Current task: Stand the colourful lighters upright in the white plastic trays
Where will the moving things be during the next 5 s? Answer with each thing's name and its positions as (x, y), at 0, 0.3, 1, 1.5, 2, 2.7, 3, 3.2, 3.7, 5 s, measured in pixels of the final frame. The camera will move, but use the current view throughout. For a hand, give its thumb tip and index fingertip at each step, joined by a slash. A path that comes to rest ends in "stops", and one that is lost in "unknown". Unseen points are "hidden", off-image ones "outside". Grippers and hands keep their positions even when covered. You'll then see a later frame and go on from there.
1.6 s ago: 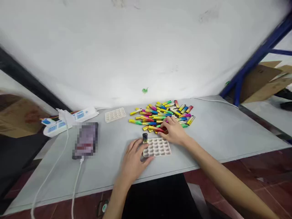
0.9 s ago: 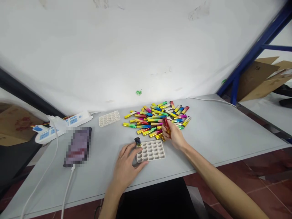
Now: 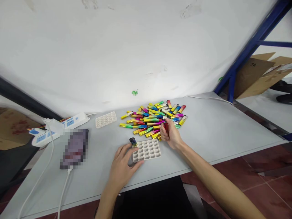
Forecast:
red and gold lighter: (166, 127) (166, 128) (145, 136) (139, 142) stops
red and gold lighter: hidden hidden hidden (166, 134) (171, 134) (165, 120) (166, 123) (165, 123) (165, 124) (145, 141)
right hand: (165, 118)/(166, 132) (164, 120)/(166, 132) (143, 141)/(146, 133) (143, 144)/(144, 141) (174, 139)/(174, 135) (166, 110)/(163, 124) (164, 116)/(166, 128) (164, 116)/(166, 129) (166, 116)/(164, 130) (158, 133)/(156, 132)

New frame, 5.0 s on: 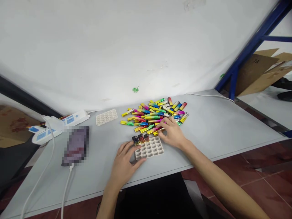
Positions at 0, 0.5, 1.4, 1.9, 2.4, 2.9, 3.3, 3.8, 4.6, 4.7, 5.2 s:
dark gold lighter: hidden (162, 125) (167, 123) (167, 124) (167, 123) (158, 125) (157, 130) (154, 135) (151, 136) stops
magenta and gold lighter: hidden hidden hidden hidden hidden hidden hidden hidden (170, 125) (169, 125) (165, 116)
right hand: (159, 130)/(157, 129) (165, 129)/(163, 126) (167, 112)/(165, 127) (165, 115)/(166, 128) (166, 116)/(166, 128) (153, 129)/(151, 129) (149, 141)/(158, 134) (148, 141)/(152, 137) (168, 127)/(168, 125) (166, 126)/(167, 124) (162, 116)/(163, 118)

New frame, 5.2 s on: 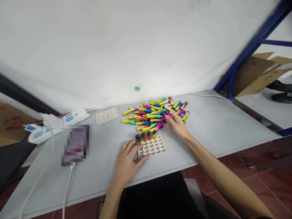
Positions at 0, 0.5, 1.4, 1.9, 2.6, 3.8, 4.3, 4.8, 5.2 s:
magenta and gold lighter: (169, 114) (175, 121) (170, 123) (159, 129) (159, 133) stops
green and gold lighter: hidden hidden hidden (181, 126) (181, 126) (167, 116) (173, 119) (173, 121) (170, 119)
right hand: (165, 115)/(166, 117) (174, 112)/(176, 125) (171, 115)/(166, 127) (158, 132)/(161, 132) (161, 137)/(160, 134) (164, 118)/(167, 118) (172, 112)/(173, 124) (172, 113)/(172, 125) (172, 111)/(167, 120)

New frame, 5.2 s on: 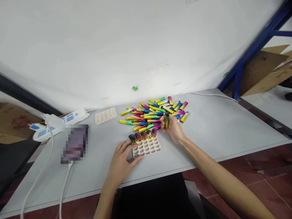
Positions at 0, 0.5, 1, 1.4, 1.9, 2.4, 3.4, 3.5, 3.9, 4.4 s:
green and gold lighter: (167, 120) (157, 132) (133, 141) stops
green and gold lighter: hidden hidden hidden hidden (161, 119) (167, 117) (167, 121) (167, 120) (162, 122) (143, 140)
right hand: (169, 113)/(163, 121) (158, 133)/(159, 127) (135, 144)/(133, 141) (142, 132)/(148, 138) (155, 120)/(157, 118) (169, 108)/(166, 120) (166, 113)/(166, 125) (168, 112)/(164, 124) (157, 121)/(161, 121) (144, 143)/(146, 136)

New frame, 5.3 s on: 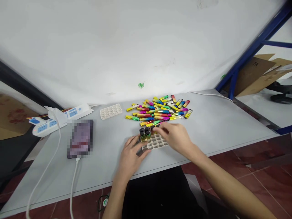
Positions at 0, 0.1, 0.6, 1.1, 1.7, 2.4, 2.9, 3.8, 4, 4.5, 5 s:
magenta and gold lighter: hidden hidden (174, 115) (175, 112) (177, 115) (176, 114) (173, 119) (154, 131) stops
pinkish red and gold lighter: hidden hidden hidden hidden hidden hidden hidden hidden hidden (169, 119) (174, 113)
right hand: (154, 128)/(160, 133) (163, 118)/(166, 123) (169, 115)/(171, 115) (175, 105)/(172, 111) (176, 108)/(177, 118) (177, 107)/(176, 118) (172, 118)/(174, 118) (156, 133)/(157, 130) (156, 135)/(156, 131) (168, 123)/(165, 120) (174, 106)/(174, 108)

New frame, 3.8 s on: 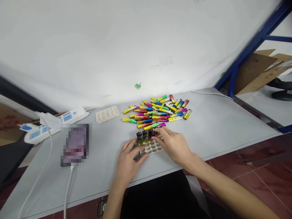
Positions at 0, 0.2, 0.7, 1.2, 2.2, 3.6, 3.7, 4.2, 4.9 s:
pinkish red and gold lighter: hidden hidden (168, 121) (173, 115) (175, 119) (158, 134) (157, 134) stops
right hand: (154, 136)/(155, 133) (154, 138)/(154, 134) (166, 125)/(163, 122) (172, 108)/(172, 109) (174, 110)/(175, 123) (159, 137)/(157, 133) (159, 137)/(156, 133) (158, 135)/(162, 133) (164, 120)/(164, 118)

